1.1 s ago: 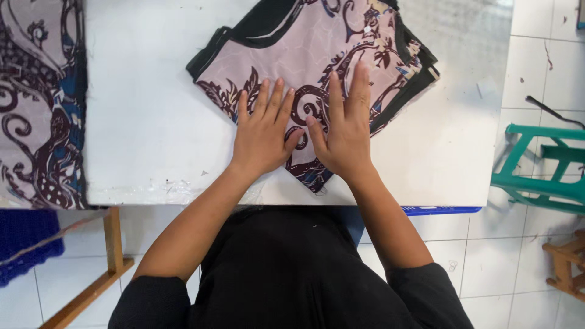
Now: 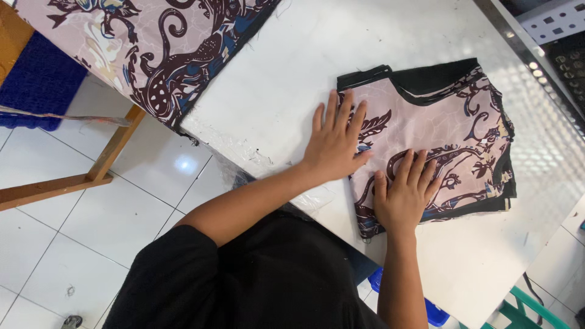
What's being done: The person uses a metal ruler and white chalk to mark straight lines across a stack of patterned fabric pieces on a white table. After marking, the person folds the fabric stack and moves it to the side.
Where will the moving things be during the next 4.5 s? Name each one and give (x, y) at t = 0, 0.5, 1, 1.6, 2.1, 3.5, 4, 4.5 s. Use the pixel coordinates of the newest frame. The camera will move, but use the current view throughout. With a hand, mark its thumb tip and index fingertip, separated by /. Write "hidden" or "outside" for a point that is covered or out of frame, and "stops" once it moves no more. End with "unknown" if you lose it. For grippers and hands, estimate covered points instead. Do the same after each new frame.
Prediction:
folded stack of pink patterned fabric: (425, 142) (413, 140) (403, 149) (401, 147) (411, 151) outside outside hidden
left hand: (369, 155)/(363, 103) (360, 118)/(343, 83) (384, 123)/(381, 69) (411, 110)/(405, 62) (401, 125)/(389, 71) outside outside outside
right hand: (379, 172)/(412, 152) (363, 180)/(394, 152) (352, 195)/(372, 163) (355, 196)/(375, 161) (366, 194)/(384, 170) (376, 201)/(394, 190) (385, 180)/(408, 172) (359, 200)/(379, 186)

